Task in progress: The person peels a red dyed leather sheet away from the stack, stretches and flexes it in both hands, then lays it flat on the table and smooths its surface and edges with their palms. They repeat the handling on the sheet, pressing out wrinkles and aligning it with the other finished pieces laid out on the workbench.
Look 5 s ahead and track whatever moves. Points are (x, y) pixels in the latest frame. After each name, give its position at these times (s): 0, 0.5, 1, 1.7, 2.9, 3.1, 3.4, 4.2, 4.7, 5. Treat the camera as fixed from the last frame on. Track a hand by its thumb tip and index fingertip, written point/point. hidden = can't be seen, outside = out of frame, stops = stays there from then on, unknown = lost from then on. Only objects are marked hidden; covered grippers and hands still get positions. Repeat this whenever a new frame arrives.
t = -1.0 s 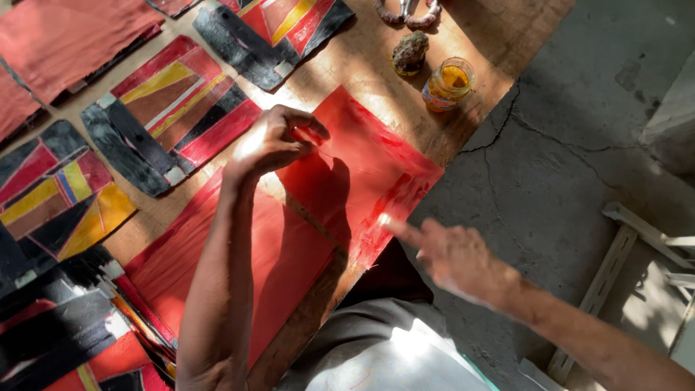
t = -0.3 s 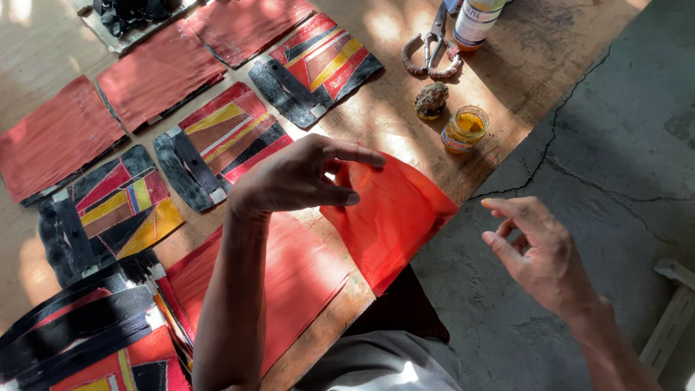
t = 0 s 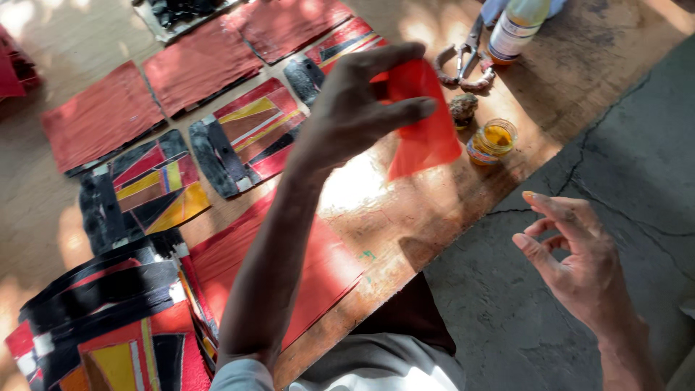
red square leather sheet with glue-smeared edges: (421, 119) (390, 134) (407, 209) (402, 212) (397, 219) (397, 216) stops
left hand: (432, 107)/(427, 44) (402, 198)/(356, 160) (400, 275)/(370, 228) (395, 286)/(368, 235) (391, 295)/(354, 238) (393, 291)/(354, 235) (393, 287)/(353, 233) (394, 288)/(351, 235) (401, 298)/(352, 234) (379, 273)/(364, 231)
right hand: (519, 240)/(525, 195) (519, 243)/(529, 205) (491, 238)/(506, 196) (485, 240)/(492, 197) (514, 181)/(510, 136) (516, 183)/(522, 147) (552, 205)/(580, 166) (460, 307)/(449, 277) (442, 320)/(429, 286) (425, 327)/(405, 288)

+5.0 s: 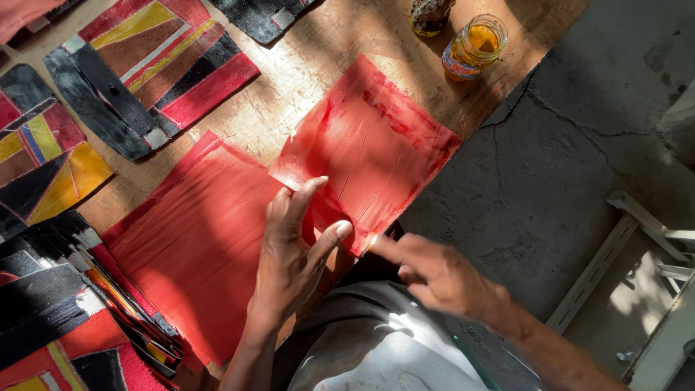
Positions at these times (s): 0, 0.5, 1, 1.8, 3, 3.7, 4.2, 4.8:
left hand: (347, 225)/(323, 178) (310, 120)/(290, 107) (331, 108)/(333, 96) (328, 110)/(330, 97) (327, 113)/(331, 95) stops
right hand: (400, 269)/(377, 236) (400, 278)/(374, 243) (446, 212)/(419, 174) (494, 112)/(495, 48) (432, 224)/(423, 155) (404, 257)/(382, 218) (403, 273)/(365, 233) (420, 238)/(411, 188)

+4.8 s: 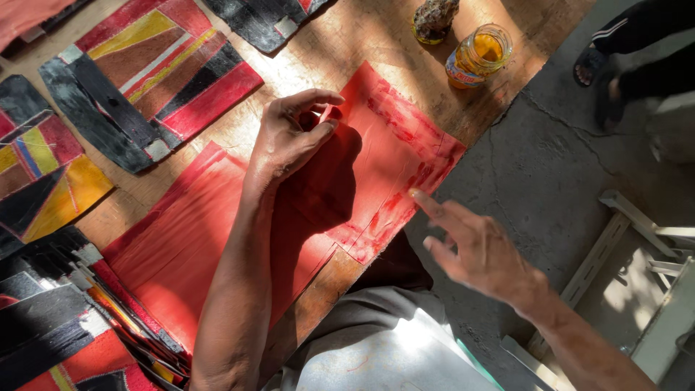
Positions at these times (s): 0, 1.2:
right hand: (425, 245)/(417, 196) (472, 215)/(455, 163)

